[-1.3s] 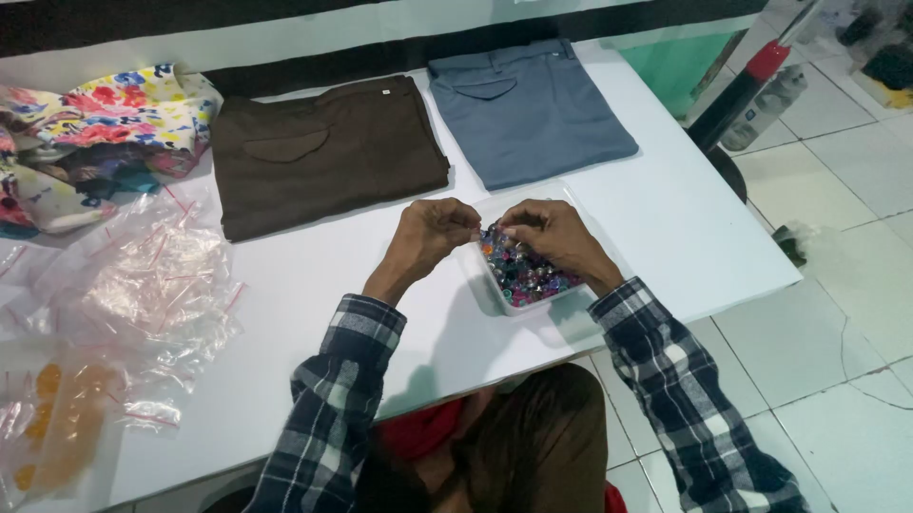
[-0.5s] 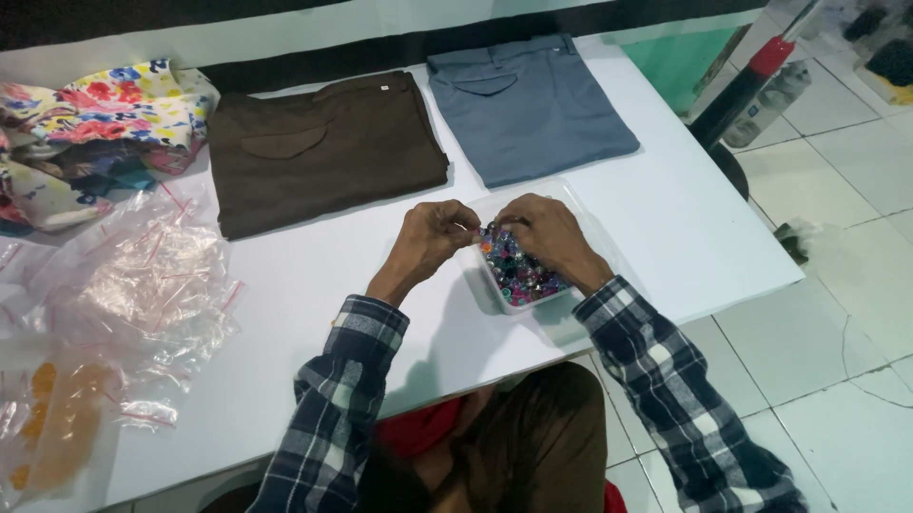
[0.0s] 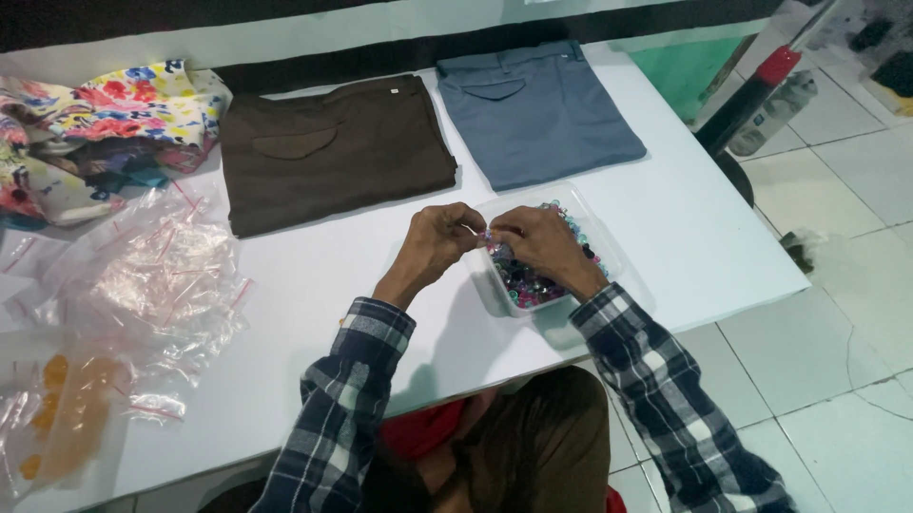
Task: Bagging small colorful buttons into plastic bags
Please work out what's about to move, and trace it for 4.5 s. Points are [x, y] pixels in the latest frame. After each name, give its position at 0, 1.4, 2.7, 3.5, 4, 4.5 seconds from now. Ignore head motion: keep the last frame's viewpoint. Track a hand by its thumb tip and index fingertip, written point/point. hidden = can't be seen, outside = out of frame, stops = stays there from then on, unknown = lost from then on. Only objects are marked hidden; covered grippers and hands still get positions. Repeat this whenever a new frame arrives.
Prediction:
left hand: [481, 245]/[487, 228] [523, 227]/[523, 208] [350, 345]/[343, 307] [384, 323]/[386, 298] [485, 273]/[505, 255] [476, 274]/[500, 254]
right hand: [494, 234]/[489, 223] [537, 221]/[531, 207] [362, 331]/[358, 321] [457, 306]/[435, 288] [521, 267]/[512, 263] [549, 242]/[520, 246]

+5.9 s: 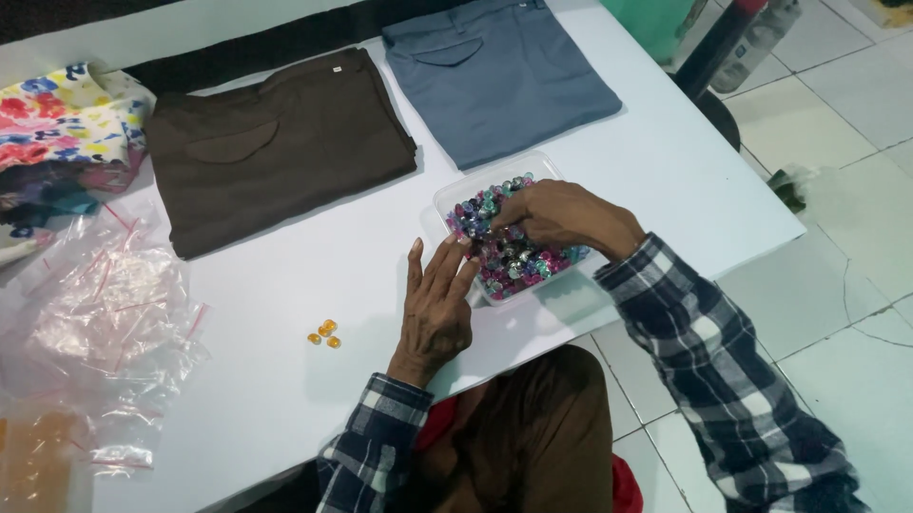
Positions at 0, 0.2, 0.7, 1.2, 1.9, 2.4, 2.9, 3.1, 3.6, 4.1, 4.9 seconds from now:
left hand: [454, 290]/[480, 259] [453, 286]/[478, 263] [448, 264]/[470, 255] [443, 270]/[468, 260] [441, 277]/[468, 267] [449, 272]/[463, 265] [454, 257]/[472, 249] [455, 259]/[471, 253] [452, 255]/[467, 254] [456, 255]/[470, 241] [466, 243]/[481, 224]
right hand: [528, 223]/[492, 227] [546, 231]/[513, 243] [529, 270]/[505, 285] [580, 256]/[559, 276] [559, 247]/[547, 255] [535, 253]/[530, 257] [513, 232]/[505, 227] [503, 238]/[497, 228] [512, 233]/[498, 225] [506, 225]/[492, 219] [521, 256]/[485, 264]

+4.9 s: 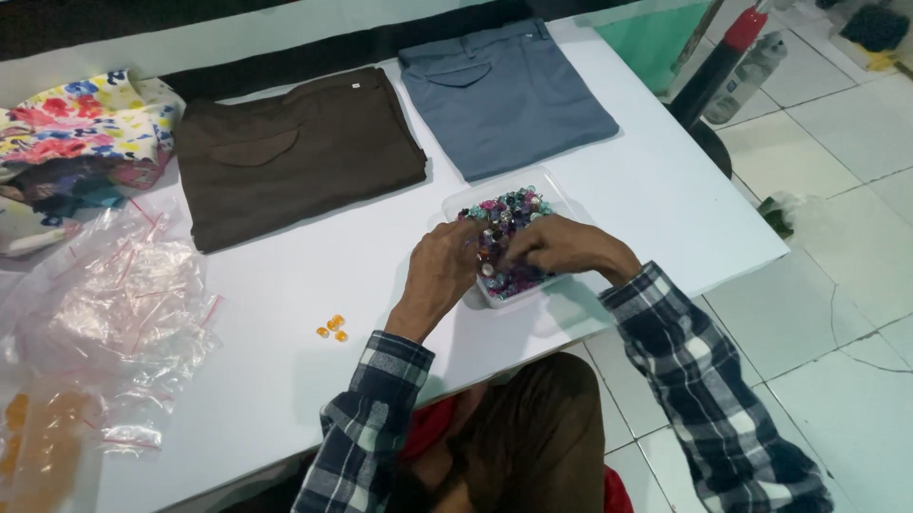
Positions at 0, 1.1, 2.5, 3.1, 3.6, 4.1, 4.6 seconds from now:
left hand: [472, 245]/[486, 228] [470, 245]/[487, 225] [489, 234]/[491, 213] [489, 235]/[492, 224] [482, 230]/[486, 218] [482, 230]/[486, 218] [491, 240]/[494, 232]
right hand: [522, 259]/[489, 266] [508, 239]/[494, 234] [506, 234]/[497, 218] [509, 242]/[488, 235] [508, 257]/[510, 270] [507, 269]/[498, 265] [511, 207]/[504, 201]

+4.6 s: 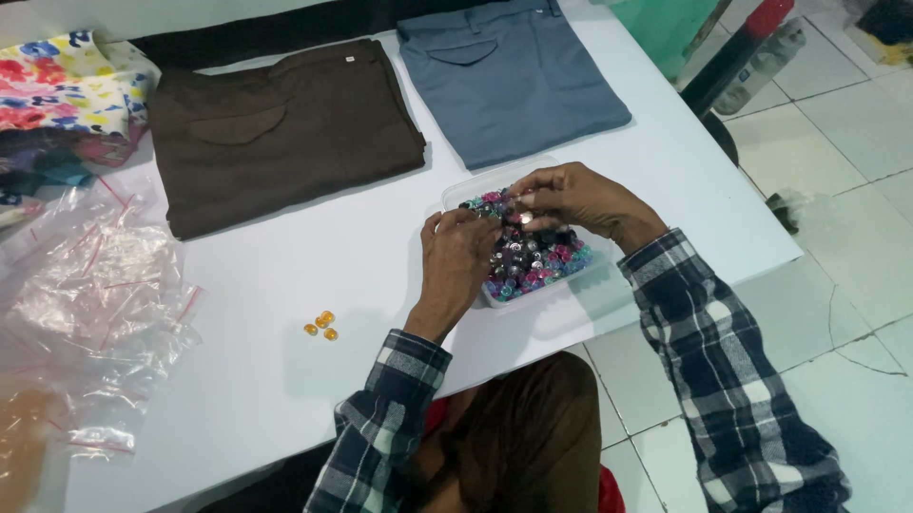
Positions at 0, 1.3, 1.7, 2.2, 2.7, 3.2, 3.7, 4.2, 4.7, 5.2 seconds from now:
left hand: [495, 236]/[499, 227] [468, 240]/[493, 214] [466, 242]/[493, 208] [458, 218]/[479, 195] [469, 238]/[493, 228] [471, 232]/[483, 229] [481, 229]/[487, 222] [471, 235]/[485, 220] stops
right hand: [520, 202]/[511, 195] [530, 266]/[529, 267] [545, 246]/[509, 203] [557, 217]/[536, 202] [535, 234]/[520, 218] [524, 221]/[516, 211] [533, 205]/[526, 197] [512, 225]/[504, 209] [513, 233]/[505, 221] [510, 221]/[503, 211]

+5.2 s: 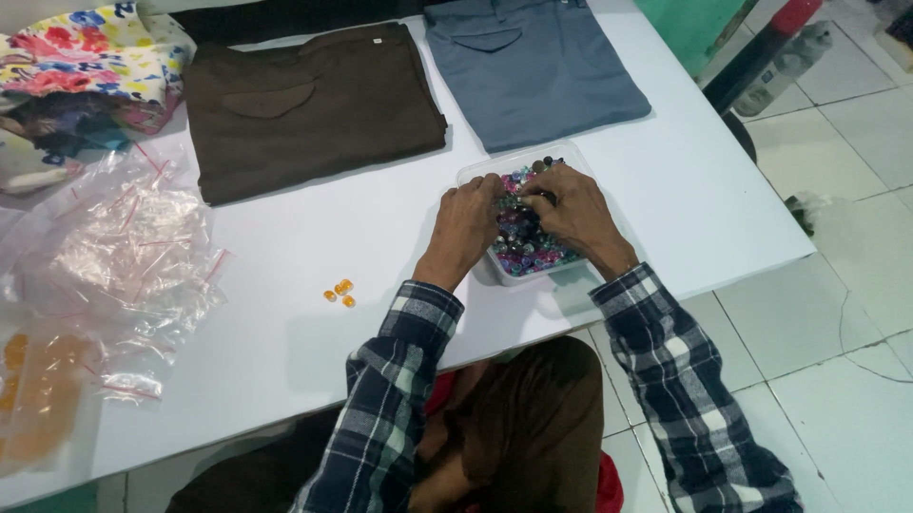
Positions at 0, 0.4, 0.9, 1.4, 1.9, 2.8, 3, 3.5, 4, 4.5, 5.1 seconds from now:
left hand: [490, 210]/[499, 196] [481, 216]/[495, 199] [481, 212]/[499, 196] [484, 211]/[499, 201] [507, 211]/[512, 186] [510, 192]/[508, 181] [475, 198]/[469, 186] [317, 321]/[310, 305] [333, 311]/[334, 296] [330, 310]/[329, 295] [322, 318]/[311, 296]
right hand: [527, 201]/[521, 191] [530, 203]/[522, 194] [530, 214]/[526, 198] [528, 214]/[525, 204] [515, 194]/[510, 187] [514, 182]/[508, 175] [473, 194]/[466, 182] [341, 323]/[351, 287] [331, 312]/[333, 283] stops

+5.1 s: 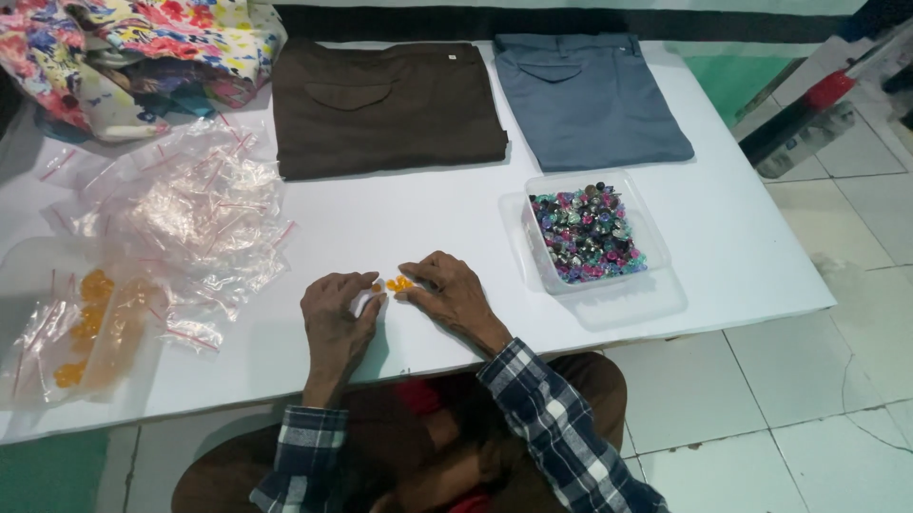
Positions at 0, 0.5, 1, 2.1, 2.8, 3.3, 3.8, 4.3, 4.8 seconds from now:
small clear zip bag: [197, 322] [197, 322] [197, 322] [196, 338] [232, 314] [254, 286] [270, 287] [289, 291] [299, 288]
left hand: [382, 298]/[375, 275] [393, 301]/[385, 275] [388, 297]/[387, 277] [150, 365]/[104, 344] [215, 317]/[203, 310] [191, 310]/[193, 308] [164, 307]/[141, 312] [185, 324]/[152, 306] [211, 306]/[188, 279]
right hand: [400, 294]/[402, 269] [395, 296]/[397, 264] [398, 297]/[397, 267] [212, 373]/[182, 341] [233, 318]/[230, 308] [235, 303]/[232, 296] [255, 293]/[259, 286] [293, 304]/[288, 298] [317, 308]/[309, 302]

